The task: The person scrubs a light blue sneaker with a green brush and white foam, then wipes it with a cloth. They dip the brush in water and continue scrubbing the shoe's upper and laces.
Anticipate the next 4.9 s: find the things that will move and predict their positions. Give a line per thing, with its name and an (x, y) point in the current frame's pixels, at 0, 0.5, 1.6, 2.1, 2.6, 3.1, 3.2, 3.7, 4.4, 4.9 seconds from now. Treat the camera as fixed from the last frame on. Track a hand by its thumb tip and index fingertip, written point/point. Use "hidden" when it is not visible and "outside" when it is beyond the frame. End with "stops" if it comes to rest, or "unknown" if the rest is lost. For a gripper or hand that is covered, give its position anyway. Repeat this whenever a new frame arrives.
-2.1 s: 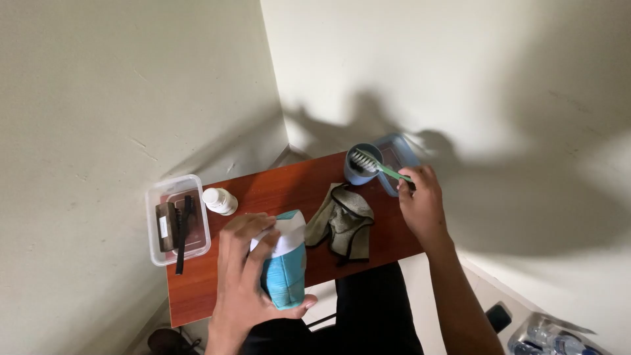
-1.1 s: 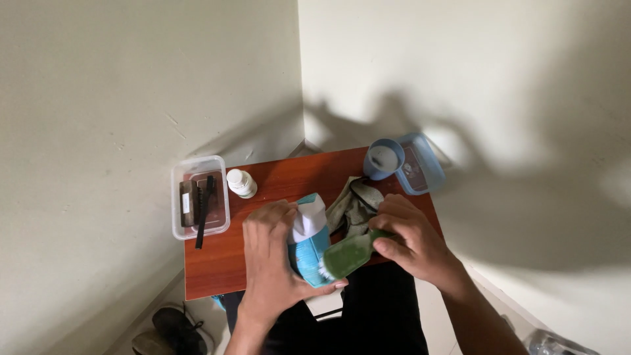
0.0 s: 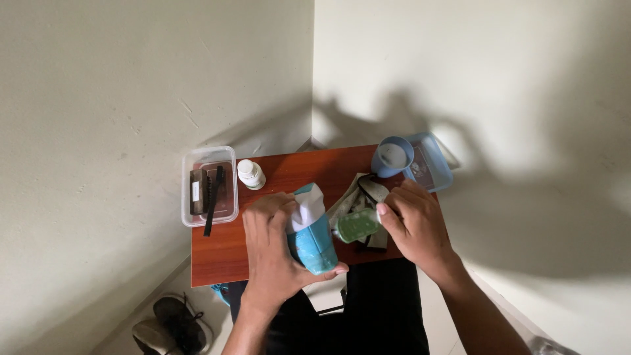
light blue sneaker: (311, 229) (321, 217) (320, 212) (322, 207) (315, 207) (327, 216) (327, 218) (314, 226) (320, 225) (312, 226)
green scrub brush: (366, 223) (407, 156) (448, 173) (440, 163) (449, 168) (421, 219) (384, 230) (368, 226) (336, 260) (333, 256)
left hand: (349, 268)/(296, 206) (359, 254)/(308, 191) (356, 248)/(304, 185) (355, 244)/(303, 182) (349, 245)/(294, 181) (362, 250)/(312, 188) (362, 254)/(313, 190) (351, 272)/(301, 203) (359, 256)/(319, 204) (347, 257)/(309, 203)
right hand: (379, 205)/(392, 221) (417, 173)/(421, 168) (461, 180)/(465, 192) (447, 170)/(452, 181) (461, 177)/(466, 194) (442, 228)/(415, 212) (407, 232)/(388, 215) (379, 211)/(399, 214) (342, 244)/(370, 236) (340, 243)/(373, 234)

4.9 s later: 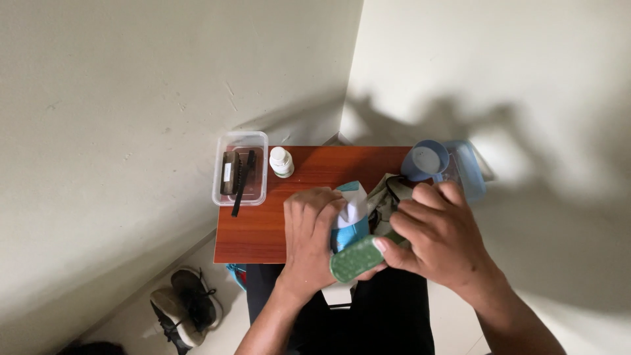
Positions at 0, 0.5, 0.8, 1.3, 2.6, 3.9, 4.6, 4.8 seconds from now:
light blue sneaker: (350, 222) (358, 217) (350, 214) (342, 224) (351, 231) (323, 234) (324, 238) (332, 234)
green scrub brush: (365, 254) (373, 253) (396, 232) (386, 241) (369, 260) (362, 243) (363, 249) (354, 268)
left hand: (383, 257)/(349, 199) (377, 234)/(352, 200) (386, 243)/(341, 194) (378, 257)/(330, 201) (391, 287)/(348, 220) (352, 285)/(305, 213) (353, 289)/(303, 219) (356, 272)/(317, 219)
right hand: (375, 243)/(406, 238) (385, 236)/(429, 243) (406, 219)/(451, 223) (395, 232)/(410, 238) (379, 251)/(416, 237) (369, 235)/(383, 239) (374, 238)/(388, 243) (365, 253)/(383, 252)

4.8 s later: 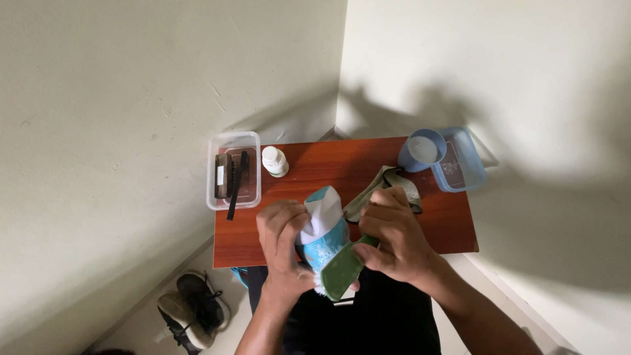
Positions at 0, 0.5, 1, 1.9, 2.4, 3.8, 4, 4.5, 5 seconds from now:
light blue sneaker: (323, 232) (339, 235) (358, 237) (347, 241) (337, 243) (354, 239) (347, 238) (354, 230) (354, 232)
green scrub brush: (348, 265) (354, 278) (374, 275) (386, 248) (375, 238) (370, 283) (384, 261) (392, 259) (383, 263)
left hand: (350, 270)/(307, 217) (348, 243)/(325, 218) (367, 262)/(347, 218) (376, 270)/(336, 222) (367, 289)/(317, 223) (363, 261)/(343, 220) (359, 256)/(333, 221) (365, 245)/(342, 210) (346, 236)/(344, 210)
right hand: (357, 250)/(378, 246) (361, 259)/(391, 253) (381, 257)/(411, 253) (390, 231)/(408, 239) (380, 229)/(393, 230) (374, 269)/(403, 259) (390, 247)/(412, 243) (405, 247)/(427, 237) (388, 248)/(413, 243)

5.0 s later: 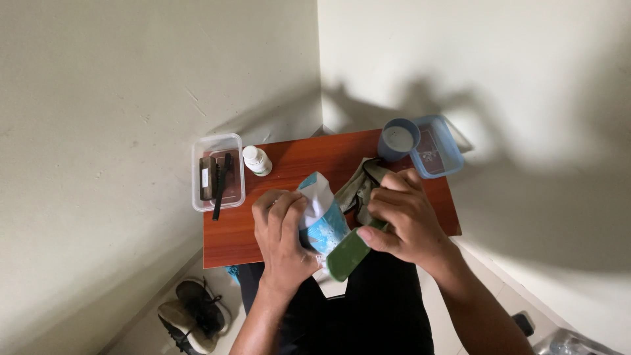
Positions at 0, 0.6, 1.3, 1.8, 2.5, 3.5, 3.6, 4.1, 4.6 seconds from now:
light blue sneaker: (322, 219) (314, 226) (301, 231) (299, 236) (307, 239) (316, 239) stops
green scrub brush: (355, 248) (351, 239) (345, 221) (346, 233) (346, 261) (360, 251) (356, 265) (360, 247) (357, 253)
left hand: (316, 224)/(310, 198) (310, 228)/(299, 209) (324, 245)/(289, 207) (325, 255)/(289, 210) (326, 257)/(298, 212) (331, 260)/(309, 213) (338, 264)/(317, 212) (330, 268)/(305, 211) (338, 273)/(313, 212)
right hand: (357, 232)/(385, 228) (350, 220)/(366, 228) (352, 204)/(364, 227) (356, 215)/(363, 235) (351, 238)/(366, 250) (362, 232)/(379, 245) (357, 243)/(374, 252) (366, 224)/(379, 244) (363, 230)/(377, 244)

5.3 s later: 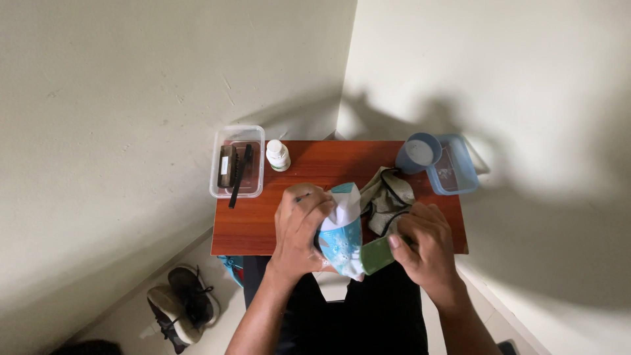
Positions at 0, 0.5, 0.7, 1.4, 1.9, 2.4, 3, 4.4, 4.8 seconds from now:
light blue sneaker: (341, 230) (335, 210) (332, 212) (319, 231) (325, 228) (328, 217) (320, 212) (328, 218) (328, 212)
green scrub brush: (382, 251) (385, 233) (389, 222) (363, 216) (361, 222) (359, 229) (344, 230) (361, 211) (364, 254)
left hand: (361, 257)/(334, 204) (365, 243)/(329, 190) (340, 241)/(324, 196) (330, 253)/(313, 221) (337, 248)/(326, 215) (337, 239)/(324, 204) (325, 234)/(316, 198) (338, 240)/(323, 202) (337, 242)/(306, 200)
right hand: (390, 235)/(406, 246) (402, 239)/(386, 240) (402, 236)/(387, 248) (374, 237)/(374, 223) (366, 245)/(372, 228) (365, 253)/(364, 238) (352, 249)/(338, 242) (367, 240)/(374, 220) (378, 279)/(377, 262)

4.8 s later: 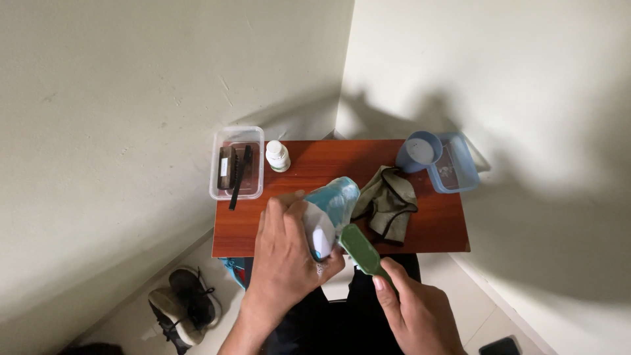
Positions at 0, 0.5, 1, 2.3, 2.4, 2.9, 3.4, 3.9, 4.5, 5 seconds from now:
light blue sneaker: (327, 214) (347, 229) (332, 223) (320, 218) (326, 222) (340, 226) (331, 223) (322, 221) (315, 221) (342, 236)
green scrub brush: (365, 254) (366, 224) (366, 206) (355, 234) (361, 225) (375, 218) (368, 213) (352, 238) (345, 247) (374, 211)
left hand: (338, 243)/(305, 202) (350, 257)/(337, 221) (339, 254)/(329, 214) (326, 250)/(310, 208) (336, 257)/(321, 213) (357, 258)/(341, 216) (346, 255)/(329, 213) (329, 252)/(313, 209) (322, 254)/(306, 211) (353, 267)/(345, 225)
right hand: (379, 280)/(378, 262) (378, 253)/(383, 231) (374, 235)/(381, 214) (354, 263)/(361, 245) (362, 257)/(373, 232) (387, 253)/(389, 215) (373, 245)/(377, 215) (352, 268)/(358, 238) (342, 279)/(347, 251) (395, 247)/(381, 211)

